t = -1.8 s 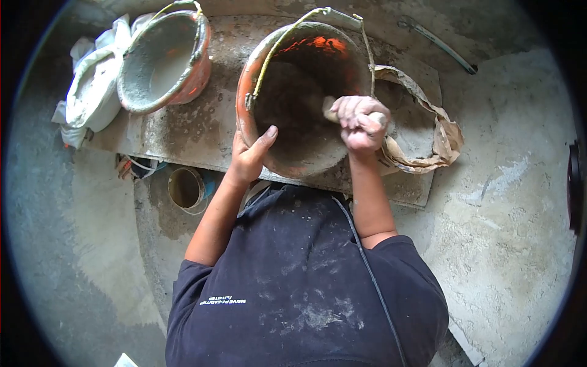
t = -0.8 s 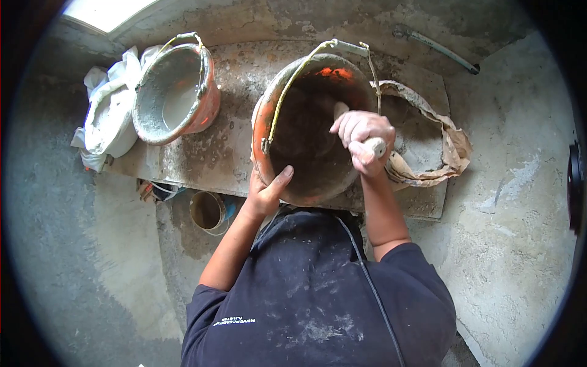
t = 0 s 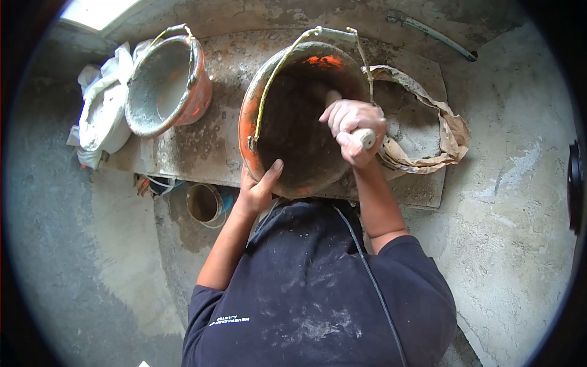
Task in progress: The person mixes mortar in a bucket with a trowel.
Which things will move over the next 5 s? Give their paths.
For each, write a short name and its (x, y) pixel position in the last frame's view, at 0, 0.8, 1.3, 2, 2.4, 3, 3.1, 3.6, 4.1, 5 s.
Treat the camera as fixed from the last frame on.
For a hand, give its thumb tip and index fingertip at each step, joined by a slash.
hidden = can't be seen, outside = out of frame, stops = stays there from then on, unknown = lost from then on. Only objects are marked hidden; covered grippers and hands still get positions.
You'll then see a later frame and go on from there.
wooden-handled trowel: (333, 99) (319, 122) (315, 144) (322, 110) (312, 139) (317, 130) (310, 143) (334, 89) (303, 137) (310, 130)
left hand: (280, 163)/(273, 135) (279, 159)/(263, 124) (277, 153)/(264, 120) (274, 150)/(260, 117) (271, 146)/(259, 114) (276, 154)/(261, 123) (278, 152)/(263, 121) (278, 149)/(261, 113) (274, 147)/(257, 113) (272, 148)/(261, 116)
right hand: (338, 137)/(345, 135) (333, 153)/(338, 152) (343, 184)/(346, 178) (336, 141)/(339, 137) (335, 174)/(339, 171) (333, 168)/(338, 164) (343, 185)/(348, 179) (360, 116)/(360, 113) (334, 166)/(337, 164) (321, 160)/(327, 161)

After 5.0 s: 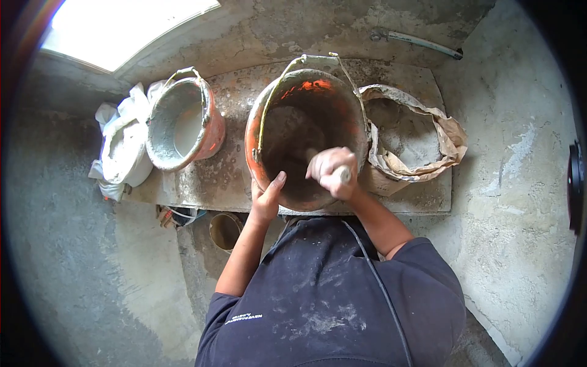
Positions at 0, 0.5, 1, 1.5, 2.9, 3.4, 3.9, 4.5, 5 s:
orange mortar-stained bucket: (306, 139) (306, 142) (305, 145) (305, 144) (304, 149) (302, 148) (301, 153) (301, 148) (305, 145)
wooden-handled trowel: (312, 155) (326, 140) (324, 145) (313, 171) (326, 128) (302, 187) (326, 134) (333, 157) (315, 178)
left hand: (281, 174)/(269, 147) (285, 176)/(273, 148) (280, 181)/(275, 160) (281, 179)/(274, 160) (283, 187)/(272, 164) (280, 190)/(270, 169) (282, 193)/(276, 173) (275, 193)/(266, 174) (278, 184)/(262, 163)
right hand: (324, 180)/(330, 180) (327, 173)/(334, 171) (332, 176)/(340, 174) (324, 213)/(333, 206) (339, 169)/(346, 165) (323, 234)/(330, 229) (335, 166)/(341, 164) (330, 173)/(336, 172) (319, 223)/(327, 219)

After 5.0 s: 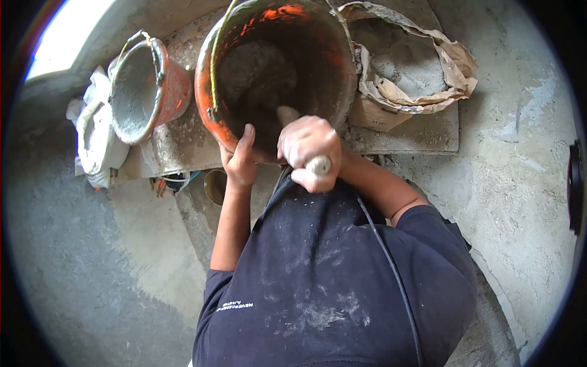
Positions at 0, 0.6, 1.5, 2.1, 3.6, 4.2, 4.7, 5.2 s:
orange mortar-stained bucket: (275, 79) (271, 78) (274, 74) (274, 74) (266, 89) (262, 89) (254, 87) (251, 83)
wooden-handled trowel: (287, 116) (316, 47) (301, 41) (290, 62) (257, 114) (282, 79) (287, 73) (261, 102)
left hand: (248, 130)/(227, 109) (247, 125)/(223, 100) (243, 127)/(228, 103) (244, 127)/(231, 103) (243, 127)/(231, 100) (240, 122)/(229, 91) (230, 120)/(218, 94) (230, 113)/(213, 82)
right hand: (299, 172)/(308, 167) (319, 87)/(330, 87) (303, 95)/(316, 89) (294, 105)/(304, 100) (298, 173)/(306, 161) (294, 124)/(302, 119) (323, 63)/(323, 69) (296, 133)/(301, 129)

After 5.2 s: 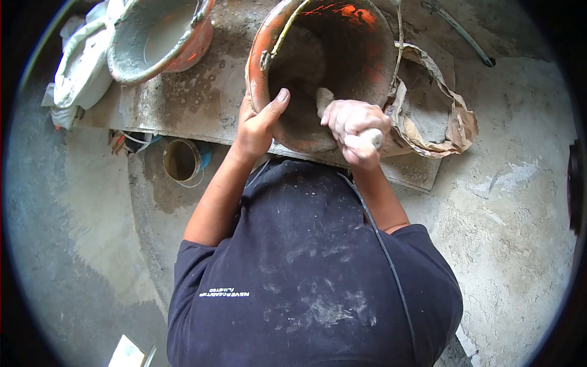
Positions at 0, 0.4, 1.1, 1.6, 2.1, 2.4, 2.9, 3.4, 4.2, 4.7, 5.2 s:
orange mortar-stained bucket: (319, 73) (322, 73) (331, 81) (332, 83) (331, 85) (331, 82) (331, 81) (335, 77) (333, 70) (299, 47) (288, 39)
wooden-handled trowel: (324, 97) (357, 70) (338, 92) (343, 99) (365, 89) (365, 78) (351, 107) (350, 97) (367, 70) (352, 85) (329, 69)
left hand: (290, 93)/(270, 50) (288, 102)/(269, 57) (295, 111)/(284, 70) (297, 111)/(283, 70) (295, 113)/(283, 75) (294, 112)/(285, 72) (289, 114)/(285, 83) (294, 106)/(280, 72) (289, 96)/(275, 57) (223, 36)/(228, 27) (209, 37)/(224, 43)
right hand: (349, 142)/(352, 139) (391, 86)/(386, 88) (364, 118)/(363, 114) (337, 144)/(347, 142) (392, 102)/(386, 100) (366, 106)/(370, 110) (368, 131)/(368, 132) (338, 136)/(346, 134) (357, 102)/(364, 102) (386, 137)/(380, 129) (356, 111)/(340, 115)

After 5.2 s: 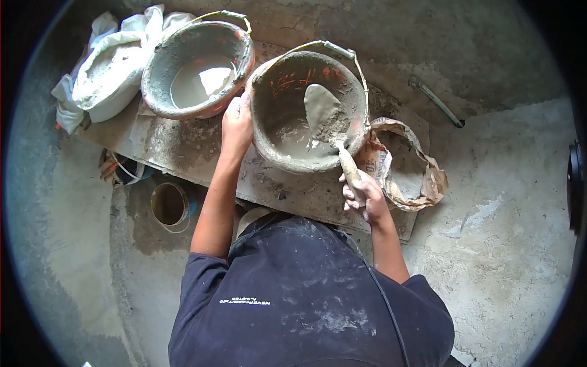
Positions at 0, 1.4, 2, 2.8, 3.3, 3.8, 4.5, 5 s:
wooden-handled trowel: (338, 142) (355, 137) (362, 132) (347, 140) (360, 133) (350, 141) (354, 136) (368, 127)
left hand: (245, 96)/(254, 104) (245, 98)/(251, 107) (244, 99)/(250, 107) (246, 101)/(252, 107) (244, 100)/(251, 107) (245, 101)/(252, 108) (244, 101)/(252, 106) (246, 101)/(249, 85)
right hand: (357, 176)/(343, 179) (356, 170)/(365, 162) (362, 167)/(369, 158) (351, 173)/(363, 171) (361, 166)/(371, 161) (360, 170)/(368, 163) (358, 170)/(369, 166) (373, 169)/(366, 163)

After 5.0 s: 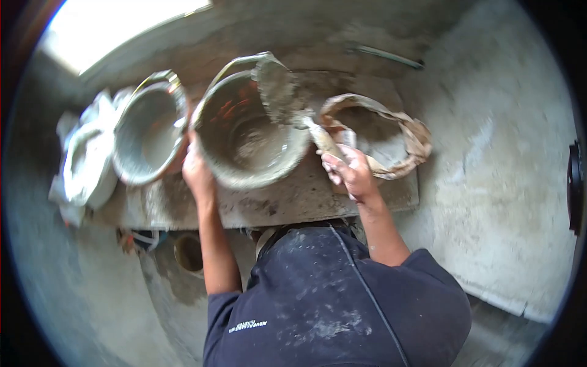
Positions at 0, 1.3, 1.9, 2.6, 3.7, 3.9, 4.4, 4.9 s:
orange mortar-stained bucket: (251, 129) (249, 131) (253, 129) (247, 132) (292, 140) stops
wooden-handled trowel: (304, 119) (375, 133) (401, 134) (294, 115) (319, 139) (310, 156) (308, 156) (316, 137)
left hand: (197, 146)/(195, 131) (190, 146)/(195, 134) (202, 139)/(199, 121) (209, 147)/(201, 123) (265, 165)/(244, 133) (264, 164)/(242, 133) (264, 170)/(244, 139) (263, 168)/(243, 139)
right hand: (326, 156)/(320, 153) (390, 144)/(389, 144) (432, 154)/(425, 143) (336, 139)/(321, 116) (340, 160)/(335, 150) (329, 181)/(318, 168) (347, 143)/(340, 165) (365, 132)/(348, 147)

